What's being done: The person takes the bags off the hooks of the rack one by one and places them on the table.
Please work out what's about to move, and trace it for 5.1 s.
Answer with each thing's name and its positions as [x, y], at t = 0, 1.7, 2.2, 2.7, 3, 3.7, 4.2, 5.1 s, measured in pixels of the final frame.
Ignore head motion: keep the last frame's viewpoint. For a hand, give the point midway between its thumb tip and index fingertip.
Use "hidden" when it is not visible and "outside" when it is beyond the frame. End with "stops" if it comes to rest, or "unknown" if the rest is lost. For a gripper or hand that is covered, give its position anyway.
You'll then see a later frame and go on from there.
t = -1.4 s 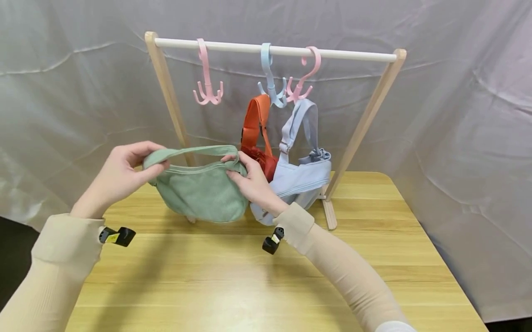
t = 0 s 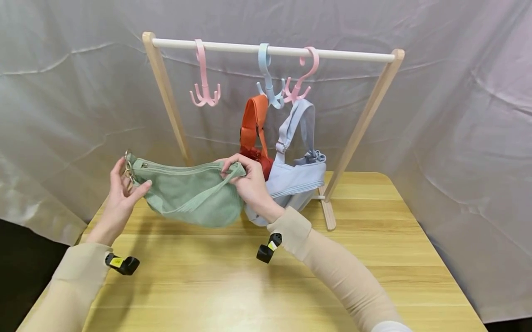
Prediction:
green shoulder bag: [190, 193] [175, 204] [175, 213] [173, 229] [168, 240] [167, 247] stops
right hand: [224, 172] [221, 181] [213, 197] [210, 213] [210, 223] [212, 233] [196, 236] [183, 255]

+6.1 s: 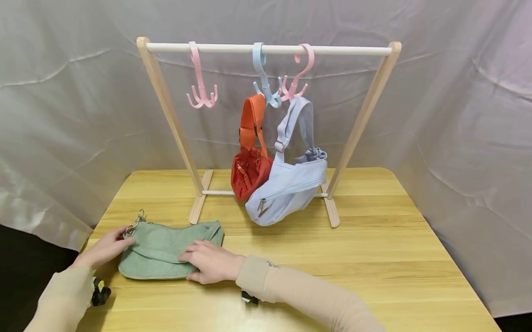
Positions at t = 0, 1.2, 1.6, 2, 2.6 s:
left hand: [136, 232] [167, 186] [198, 164] [225, 141] [246, 112]
right hand: [184, 269] [201, 228] [225, 189] [250, 156] [255, 156]

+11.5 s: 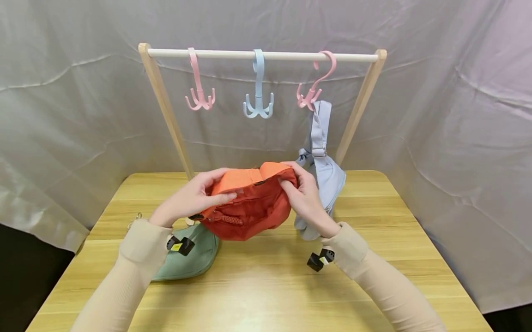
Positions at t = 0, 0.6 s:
left hand: [241, 186] [209, 177]

